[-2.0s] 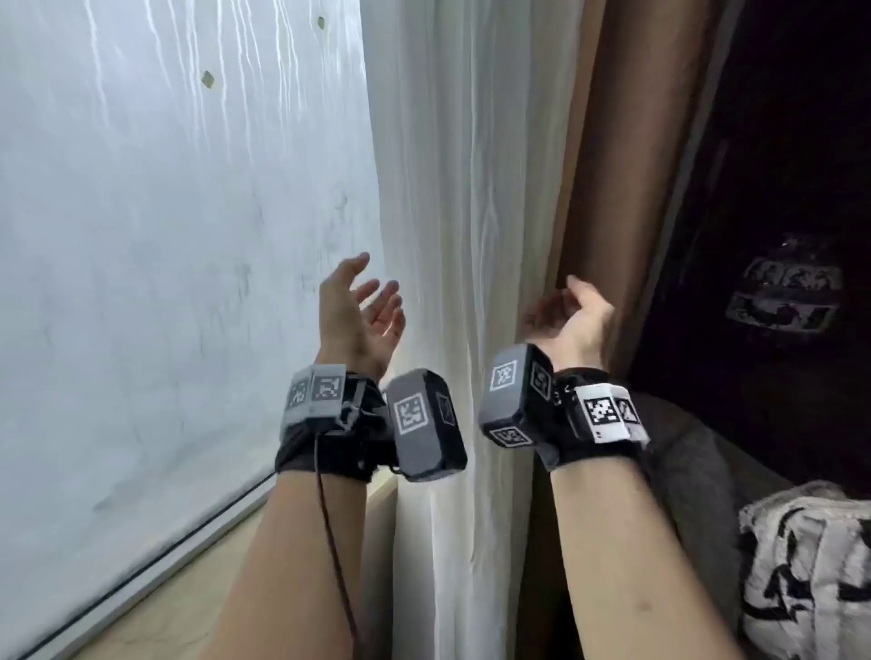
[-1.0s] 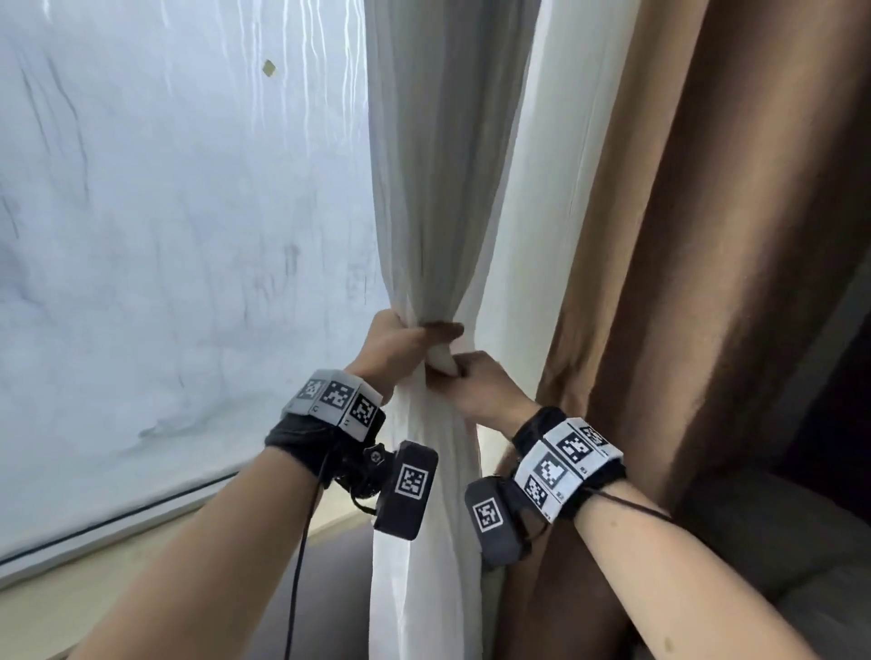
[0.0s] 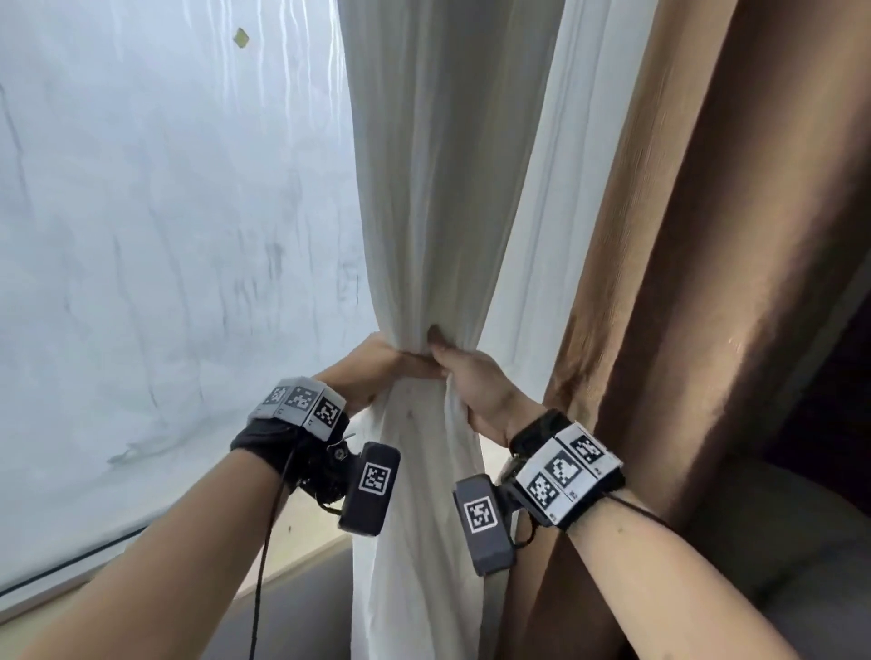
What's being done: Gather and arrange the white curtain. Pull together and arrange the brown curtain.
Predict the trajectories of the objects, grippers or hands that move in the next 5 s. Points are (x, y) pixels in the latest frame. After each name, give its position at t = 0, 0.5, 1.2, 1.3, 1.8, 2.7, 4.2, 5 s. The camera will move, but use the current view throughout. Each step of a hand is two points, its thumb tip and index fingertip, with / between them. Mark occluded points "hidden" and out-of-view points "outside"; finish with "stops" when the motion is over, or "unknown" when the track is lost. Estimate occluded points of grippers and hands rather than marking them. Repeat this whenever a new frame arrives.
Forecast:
white sheer curtain: (425, 320) (423, 329) (437, 325) (419, 331) (419, 328) (417, 327) (451, 351) (461, 344)
brown curtain: (674, 299) (674, 299) (674, 299) (674, 299) (674, 299) (674, 299) (623, 345) (648, 346)
left hand: (443, 374)/(448, 356) (443, 369)/(433, 343) (440, 382)/(441, 369) (427, 376)/(427, 362) (437, 407)/(443, 376) (444, 390)/(443, 357) (476, 386)/(464, 380) (475, 385)/(468, 380)
right hand: (424, 335)/(406, 347) (457, 299)/(526, 302) (409, 324)/(464, 311) (422, 325)/(509, 304) (379, 344)/(401, 338) (382, 341)/(397, 336) (585, 360)/(618, 371) (593, 402)/(651, 372)

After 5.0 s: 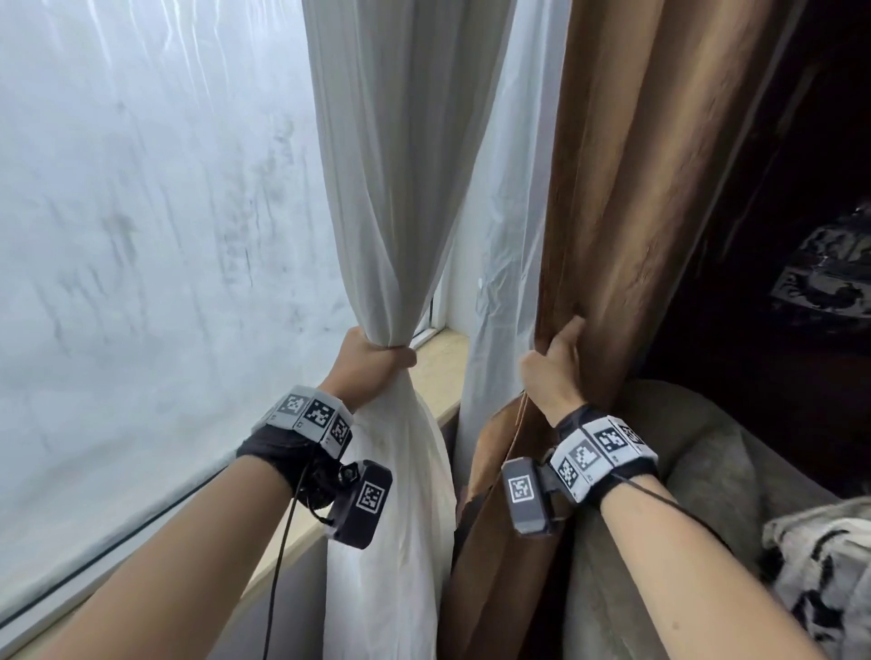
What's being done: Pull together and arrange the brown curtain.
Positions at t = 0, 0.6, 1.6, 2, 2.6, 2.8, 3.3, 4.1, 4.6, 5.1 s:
white sheer curtain: (389, 316) (378, 330) (490, 349) (502, 330) (498, 308) (497, 310) (484, 308) (442, 307) (467, 291) (456, 297)
brown curtain: (599, 293) (611, 313) (626, 328) (643, 317) (644, 307) (626, 309) (616, 314) (590, 294) (579, 300) (577, 306)
left hand: (411, 358)/(403, 355) (404, 367)/(397, 362) (535, 396)/(540, 361) (544, 358)/(541, 339) (546, 333)/(529, 311) (548, 340)/(531, 320) (526, 333)/(512, 316) (474, 348)/(472, 326) (533, 305)/(468, 265) (511, 312)/(492, 282)
right hand: (529, 355)/(576, 317) (540, 377)/(551, 373) (524, 365)/(523, 360) (538, 369)/(553, 369) (606, 309)/(646, 294) (557, 313)/(580, 305) (499, 348)/(490, 332) (490, 320)/(495, 304) (475, 328)/(476, 320) (468, 355)/(476, 316)

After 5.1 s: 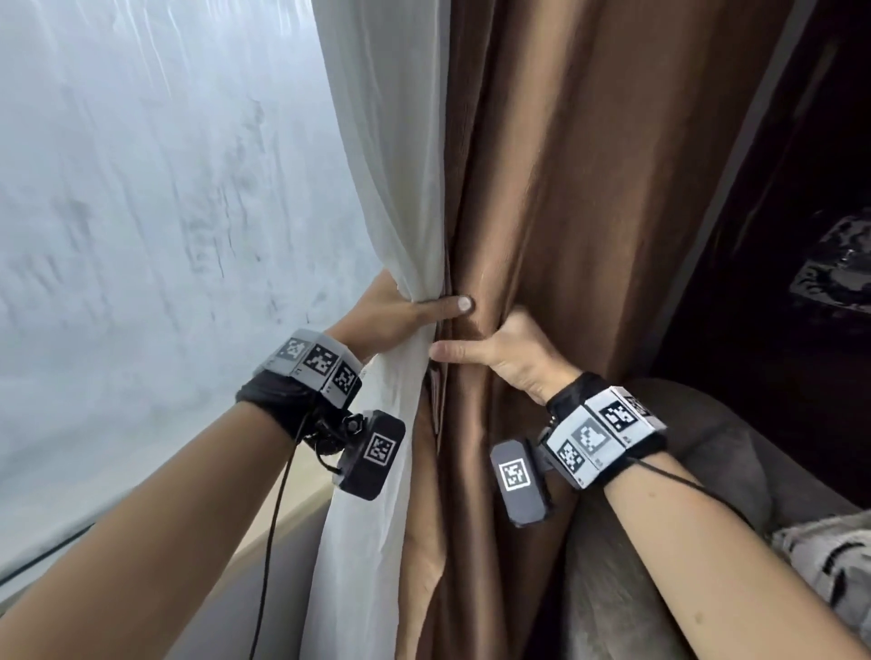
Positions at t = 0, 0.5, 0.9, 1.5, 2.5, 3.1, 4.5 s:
white sheer curtain: (418, 286) (400, 285) (433, 281) (401, 271) (387, 271) (410, 278) (414, 283)
left hand: (473, 301)/(459, 271) (425, 316)/(438, 285) (490, 322)/(480, 303) (455, 308)/(449, 280) (444, 307)/(436, 278) (466, 325)/(468, 306) (475, 323)/(464, 301)
right hand: (428, 346)/(441, 306) (458, 354)/(459, 324) (459, 337)/(443, 307) (488, 286)/(526, 284) (460, 302)/(506, 271) (446, 311)/(438, 327) (464, 312)/(460, 302)

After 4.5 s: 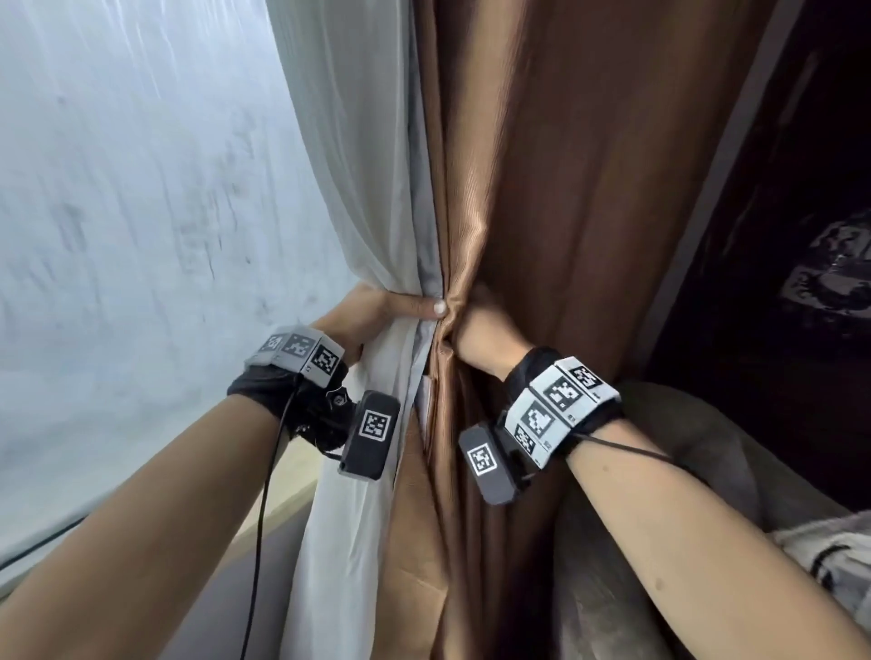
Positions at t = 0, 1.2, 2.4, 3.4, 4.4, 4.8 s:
white sheer curtain: (391, 283) (375, 270) (386, 260) (394, 264) stops
brown curtain: (504, 286) (500, 276) (496, 270) (483, 273) (492, 276) (488, 282)
left hand: (449, 322)/(439, 301) (427, 299)/(417, 293) (441, 287)/(428, 278) (446, 291)/(435, 279) (443, 260)/(412, 265) (460, 297)/(451, 278)
right hand: (442, 313)/(440, 303) (460, 289)/(473, 289) (490, 294)/(504, 293) (450, 288)/(436, 281) (405, 317)/(418, 294) (401, 318)/(414, 309)

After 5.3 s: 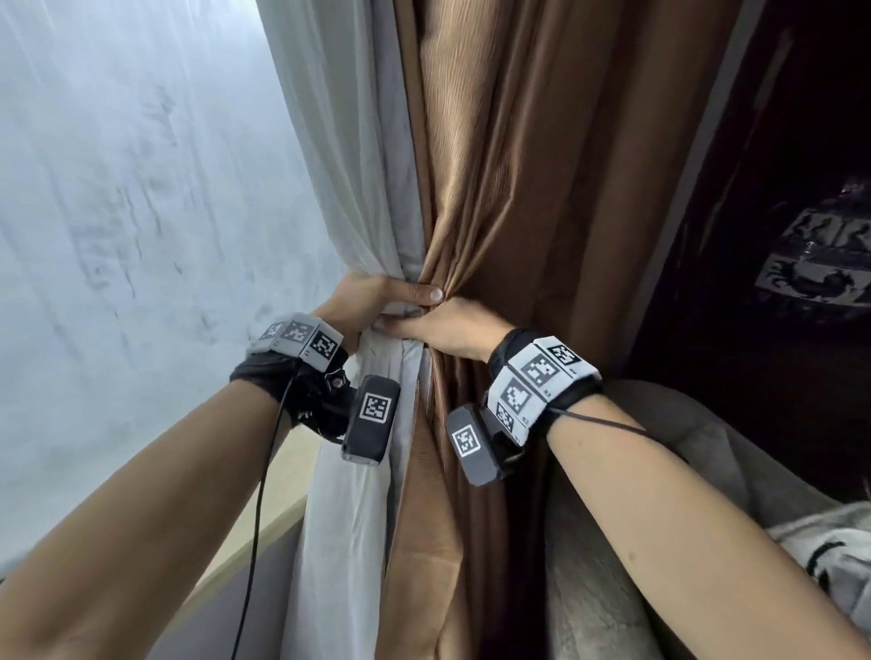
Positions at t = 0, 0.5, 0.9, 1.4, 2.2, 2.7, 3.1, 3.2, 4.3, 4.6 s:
white sheer curtain: (374, 267) (352, 263) (351, 265) (363, 272) (351, 270) (345, 273) (347, 272) (347, 271) (363, 271) (352, 272)
brown curtain: (483, 283) (468, 281) (456, 286) (463, 288) (459, 275) (451, 289) (461, 287) (459, 287) (469, 280) (461, 296)
left hand: (441, 298)/(434, 286) (421, 298)/(410, 277) (419, 296)/(414, 281) (429, 299)/(419, 277) (410, 308)/(401, 290) (404, 307)/(400, 289) (411, 306)/(401, 289) (411, 307)/(401, 291) (425, 311)/(408, 281) (414, 305)/(408, 286)
right hand: (359, 321)/(376, 311) (465, 257)/(488, 262) (457, 294)/(450, 296) (415, 300)/(411, 313) (413, 280)/(403, 302) (455, 283)/(472, 277) (433, 296)/(449, 295) (434, 294)/(468, 295) (413, 331)/(417, 313) (411, 326)/(432, 297)

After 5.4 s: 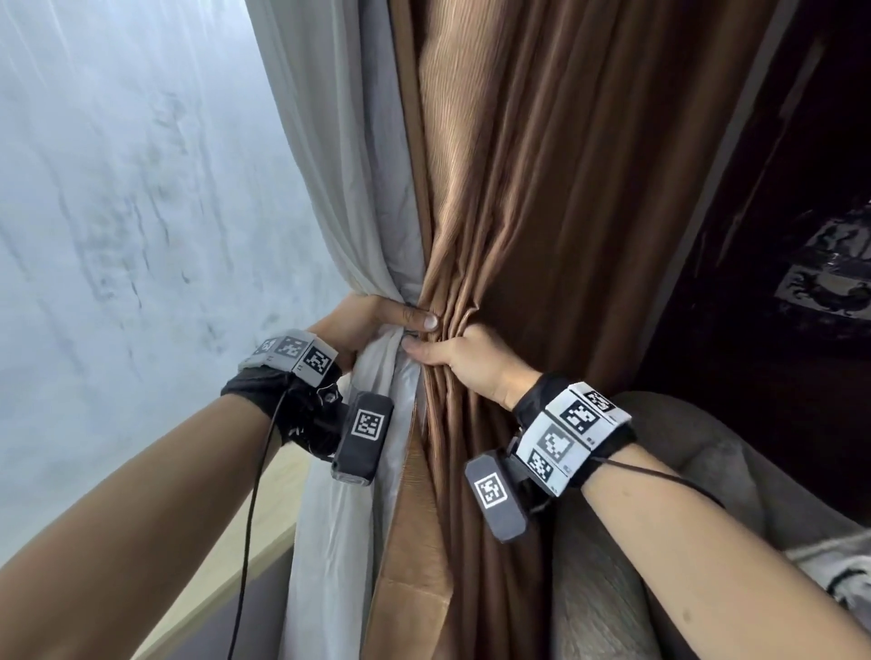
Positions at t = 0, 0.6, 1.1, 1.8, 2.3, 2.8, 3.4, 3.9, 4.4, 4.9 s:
white sheer curtain: (374, 286) (407, 287) (429, 300) (410, 294) (424, 302) (412, 298) (432, 296) (450, 280) (427, 267) (421, 268)
brown curtain: (483, 302) (518, 294) (546, 304) (504, 300) (503, 305) (508, 296) (527, 294) (518, 287) (522, 282) (501, 283)
left hand: (435, 331)/(443, 319) (471, 322)/(458, 313) (504, 337)/(491, 329) (484, 326)/(459, 322) (500, 340)/(490, 334) (486, 330)/(469, 322) (469, 268)/(472, 283) (539, 305)/(494, 292) (492, 292)/(472, 262) (489, 304)/(477, 261)
right hand: (397, 343)/(402, 325) (468, 327)/(468, 313) (530, 341)/(506, 305) (501, 295)/(507, 275) (474, 319)/(485, 314) (500, 320)/(490, 303) (439, 363)/(450, 335) (439, 329)/(446, 306) (483, 310)/(482, 297) (502, 297)/(488, 286)

